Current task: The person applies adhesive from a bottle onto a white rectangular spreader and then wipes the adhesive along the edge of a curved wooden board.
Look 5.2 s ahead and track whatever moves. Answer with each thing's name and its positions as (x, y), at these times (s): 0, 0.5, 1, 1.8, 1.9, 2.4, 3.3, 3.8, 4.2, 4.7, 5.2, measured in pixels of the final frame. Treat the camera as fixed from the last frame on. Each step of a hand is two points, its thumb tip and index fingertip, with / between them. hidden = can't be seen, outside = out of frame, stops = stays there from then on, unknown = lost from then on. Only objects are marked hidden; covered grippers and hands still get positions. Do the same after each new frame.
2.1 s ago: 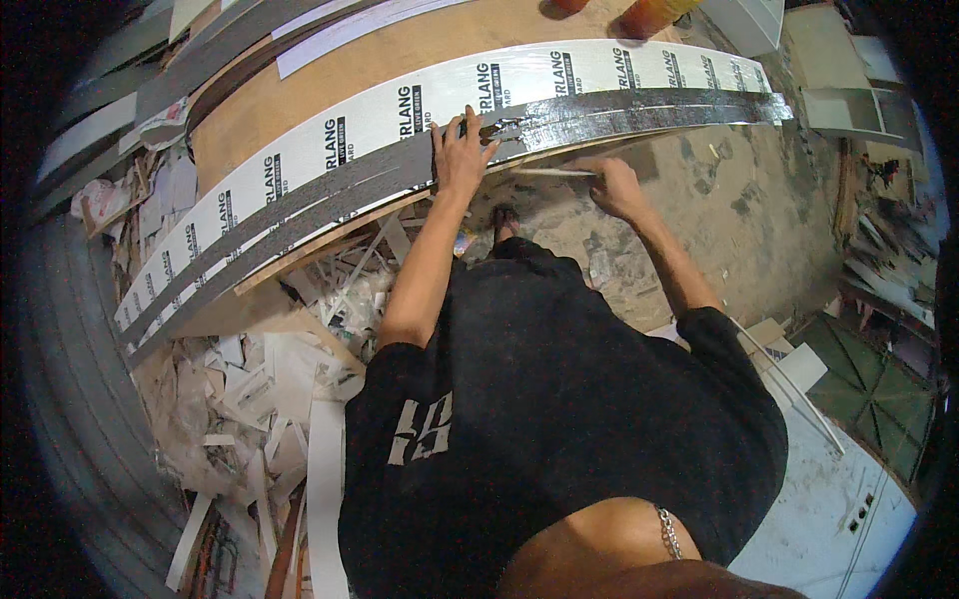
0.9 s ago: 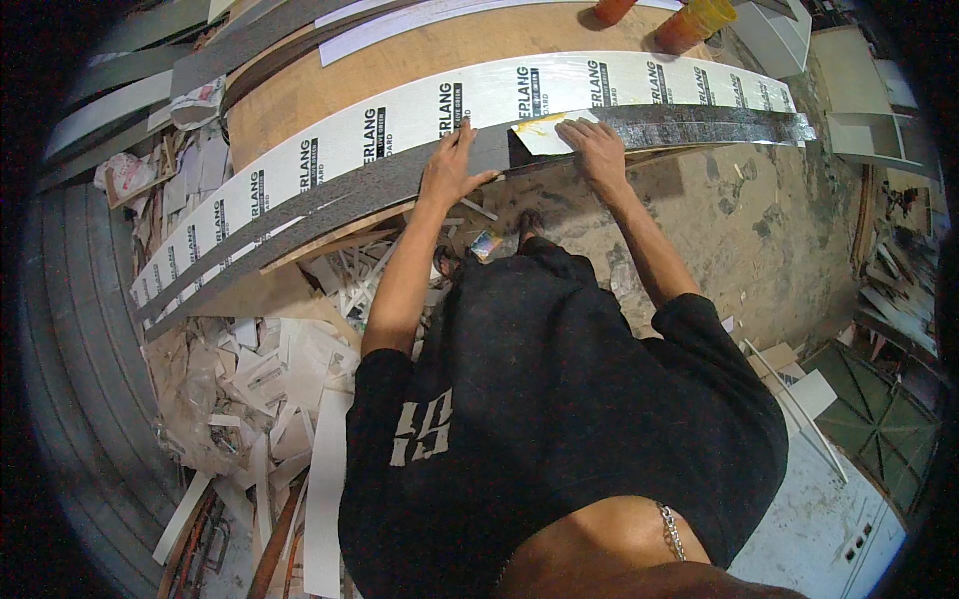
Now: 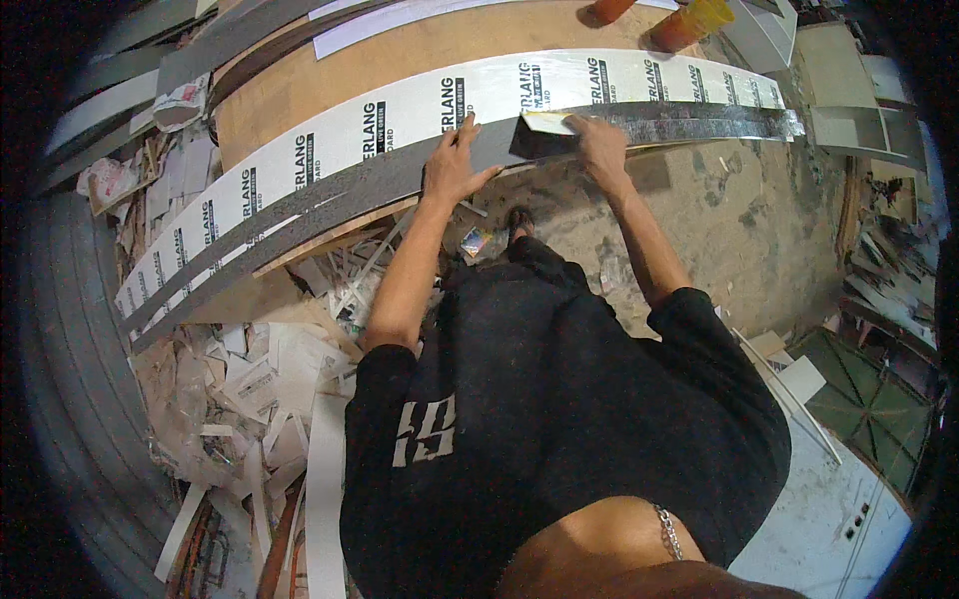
white rectangular spreader: (550, 123) (554, 196) (521, 131) (524, 127) (514, 141) (504, 153) (509, 126) (488, 192) (454, 150) (446, 192) (448, 148)
long grey laminate strip: (493, 151) (497, 149) (464, 159) (465, 160) (464, 161) (463, 162) stops
long grey laminate strip: (491, 130) (496, 128) (460, 138) (462, 137) (461, 139) (461, 139) (461, 139) (463, 139) (469, 131) (460, 141) (480, 133)
left hand: (497, 168)/(470, 114) (500, 167)/(473, 111) (462, 176)/(429, 121) (461, 176)/(435, 122) (462, 176)/(436, 122) (447, 180)/(419, 123) (431, 183)/(398, 130) (433, 184)/(400, 130) (417, 189)/(390, 128) (411, 191)/(371, 131) (407, 193)/(368, 134)
right hand: (582, 132)/(570, 122) (588, 200)/(573, 185) (549, 141)/(534, 123) (554, 136)/(541, 125) (546, 150)/(533, 138) (539, 169)/(519, 146) (538, 140)/(523, 125) (521, 196)/(502, 182) (492, 161)/(470, 142) (481, 186)/(464, 170) (482, 156)/(471, 146)

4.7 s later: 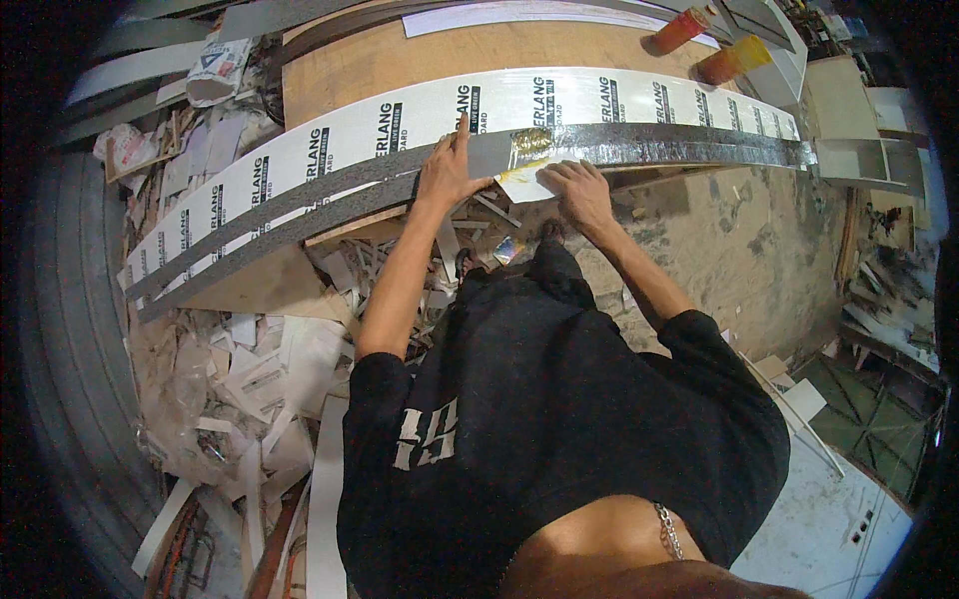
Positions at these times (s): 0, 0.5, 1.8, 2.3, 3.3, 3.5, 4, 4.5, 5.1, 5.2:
white rectangular spreader: (526, 183) (530, 142) (502, 179) (511, 142) (483, 152) (484, 173) (499, 140) (499, 225) (527, 238) (526, 237)
long grey laminate strip: (545, 156) (543, 162) (548, 155) (531, 164) (558, 157) (549, 156) (572, 156) (543, 158) stops
long grey laminate strip: (545, 136) (564, 131) (545, 135) (560, 132) (546, 134) (540, 135) (548, 132) (537, 135) stops
left hand: (488, 178)/(460, 112) (483, 180)/(455, 115) (463, 185)/(431, 118) (462, 184)/(433, 120) (437, 192)/(407, 133) (437, 191)/(408, 135) (436, 192)/(409, 137) (446, 195)/(419, 144) (428, 167)/(422, 129) (426, 165)/(421, 130)
right hand: (561, 180)/(546, 164) (563, 153)/(552, 144) (534, 183)/(521, 168) (543, 152)/(532, 142) (512, 164)/(499, 141) (511, 185)/(497, 164) (527, 155)/(517, 143) (532, 230)/(517, 219) (547, 273)/(538, 247) (547, 273)/(535, 244)

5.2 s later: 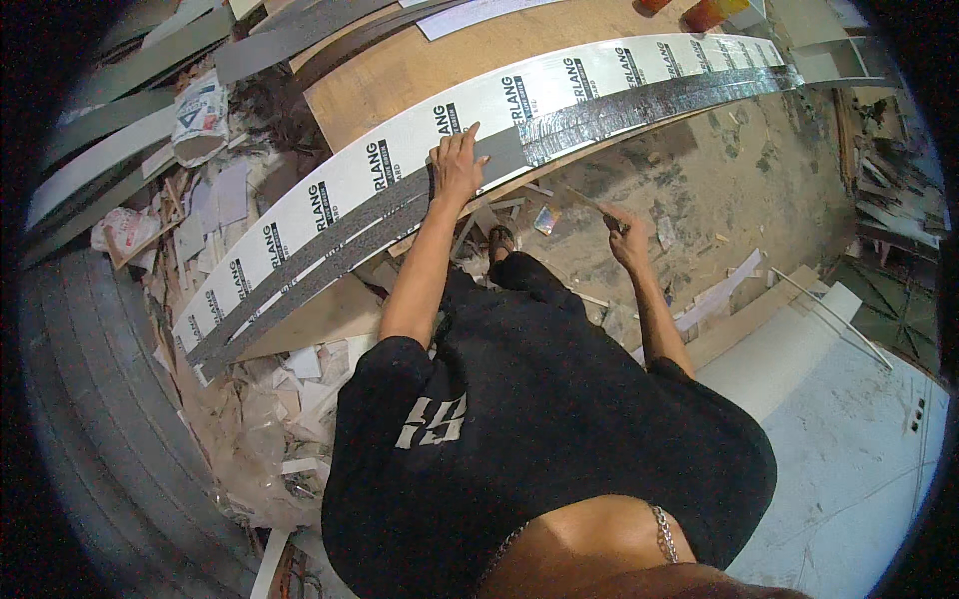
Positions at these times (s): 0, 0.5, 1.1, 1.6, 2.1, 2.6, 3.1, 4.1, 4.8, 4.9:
white rectangular spreader: (590, 204) (590, 193) (584, 183) (570, 170) (579, 151) (553, 140) (514, 142) (518, 141) (533, 193) (530, 190)
left hand: (485, 158)/(474, 126) (461, 216)/(447, 189) (462, 201)/(449, 175) (460, 203)/(455, 172) (472, 193)/(447, 152) (472, 195)/(456, 160) (474, 195)/(470, 168) (475, 193)/(470, 166) (474, 196)/(463, 163) (472, 197)/(460, 163)
right hand: (616, 231)/(600, 208) (620, 218)/(602, 194) (613, 219)/(597, 190) (602, 198)/(578, 169) (606, 181)/(590, 151) (588, 158)/(570, 131) (540, 148)/(529, 129) (553, 148)/(540, 138) (566, 202)/(547, 186) (564, 198)/(545, 183)

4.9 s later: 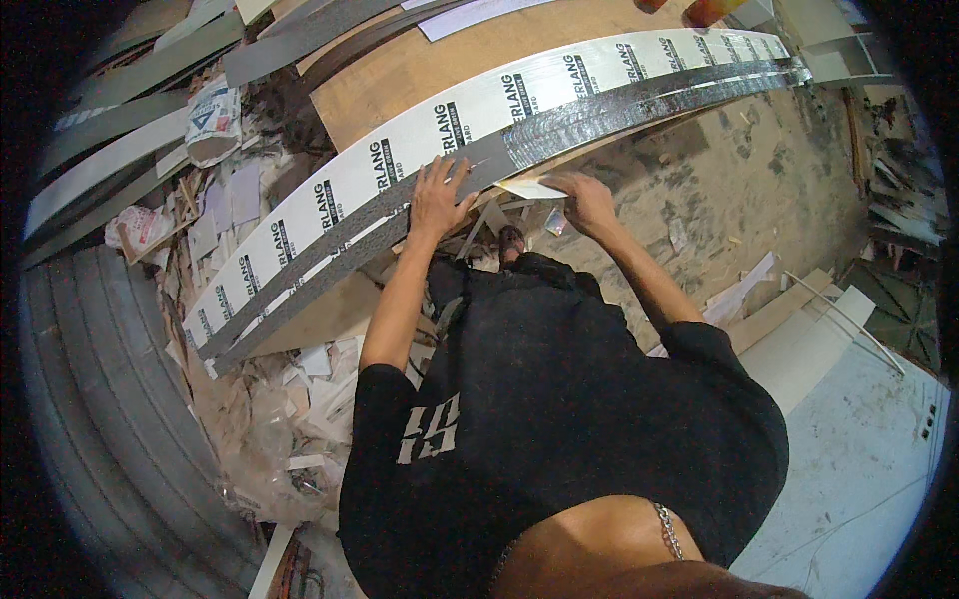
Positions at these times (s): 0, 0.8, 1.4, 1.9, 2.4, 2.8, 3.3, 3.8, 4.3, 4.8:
white rectangular spreader: (532, 187) (495, 160) (519, 137) (524, 199) (514, 174) (472, 162) (491, 163) (483, 182) (484, 205) (453, 174)
long grey laminate strip: (592, 127) (594, 129) (592, 125) (583, 127) (583, 128) (585, 127) (583, 126) (583, 130) (579, 127) (572, 129)
long grey laminate strip: (586, 108) (588, 108) (583, 106) (580, 108) (578, 108) (577, 105) (575, 106) (579, 109) (575, 106) (565, 108)
left hand: (476, 195)/(463, 161) (464, 199)/(433, 160) (466, 201)/(434, 156) (473, 200)/(446, 155) (461, 205)/(440, 164) (442, 217)/(419, 176) (443, 216)/(417, 175) (447, 216)/(422, 174) (442, 217)/(414, 171) (416, 232)/(386, 186)
right hand: (566, 195)/(547, 180) (515, 169)/(507, 155) (546, 147)/(536, 134) (556, 203)/(537, 192) (545, 191)/(529, 169) (502, 170)/(486, 152) (518, 174)/(504, 157) (512, 183)/(499, 172) (516, 212)/(496, 196) (483, 179)/(464, 161)

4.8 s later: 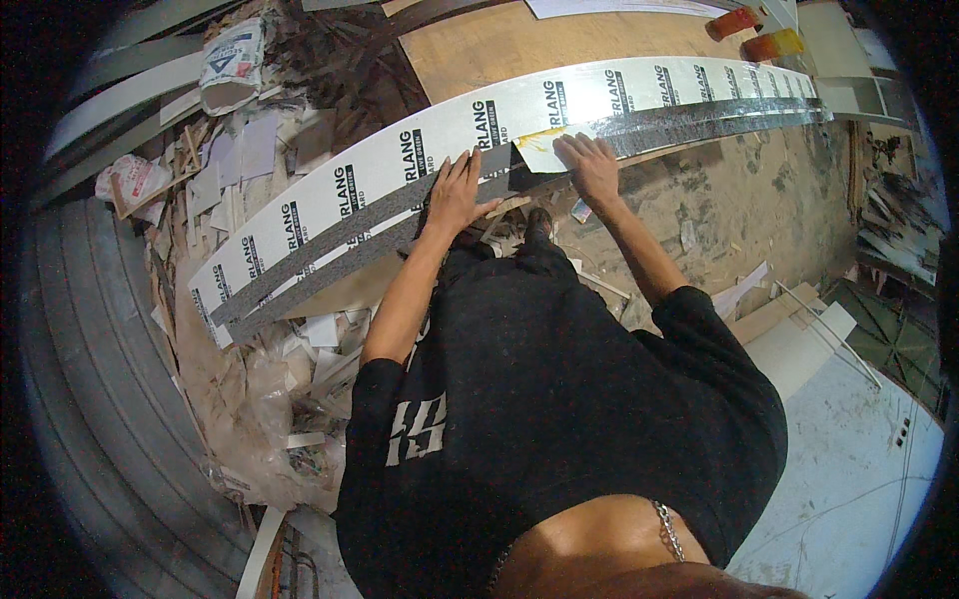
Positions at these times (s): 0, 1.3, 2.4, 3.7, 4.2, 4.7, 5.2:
white rectangular spreader: (544, 150) (559, 187) (554, 166) (530, 159) (530, 188) (527, 155) (541, 191)
left hand: (499, 201)/(476, 149) (502, 201)/(478, 153) (487, 201)/(469, 164) (481, 210)/(479, 187) stops
right hand: (573, 161)/(558, 140) (589, 197)/(572, 179) (585, 189)/(571, 161) (557, 174)/(544, 151) (560, 200)/(545, 175) (555, 166)/(544, 154) (568, 201)/(553, 183)

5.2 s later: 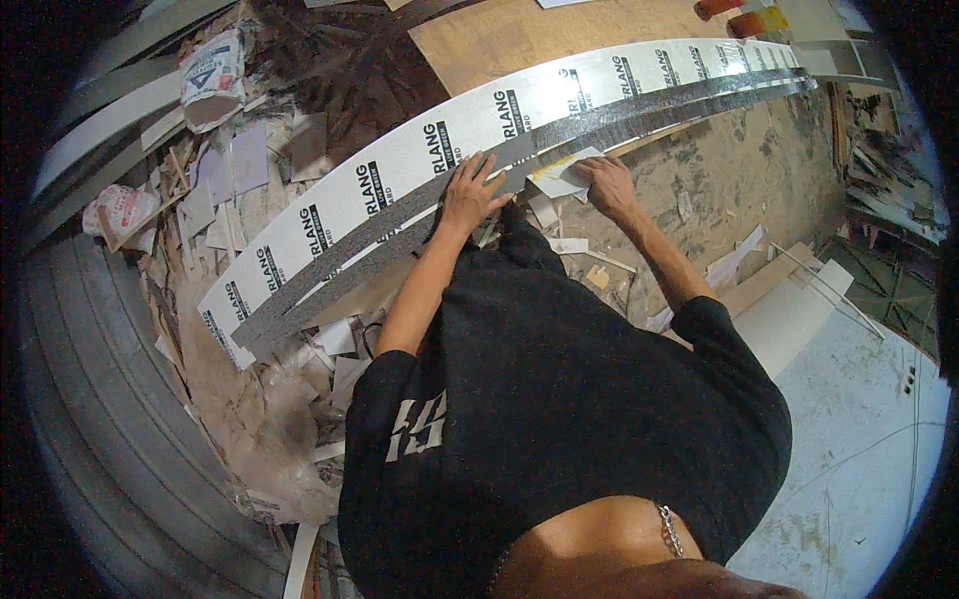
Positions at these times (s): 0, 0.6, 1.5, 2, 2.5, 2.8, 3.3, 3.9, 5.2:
white rectangular spreader: (562, 174) (570, 169) (518, 155) (548, 147) (553, 140) (529, 139) (531, 169) (549, 207) (559, 152)
left hand: (508, 196)/(502, 175) (484, 204)/(467, 162) (482, 201)/(473, 175) stops
right hand: (589, 181)/(572, 165) (599, 188)/(581, 167) (551, 165)/(533, 143) (576, 164)/(563, 143) (582, 157)/(570, 138) (562, 151)/(549, 138) (563, 178)/(546, 160) (583, 203)/(565, 196) (582, 177)/(572, 152)

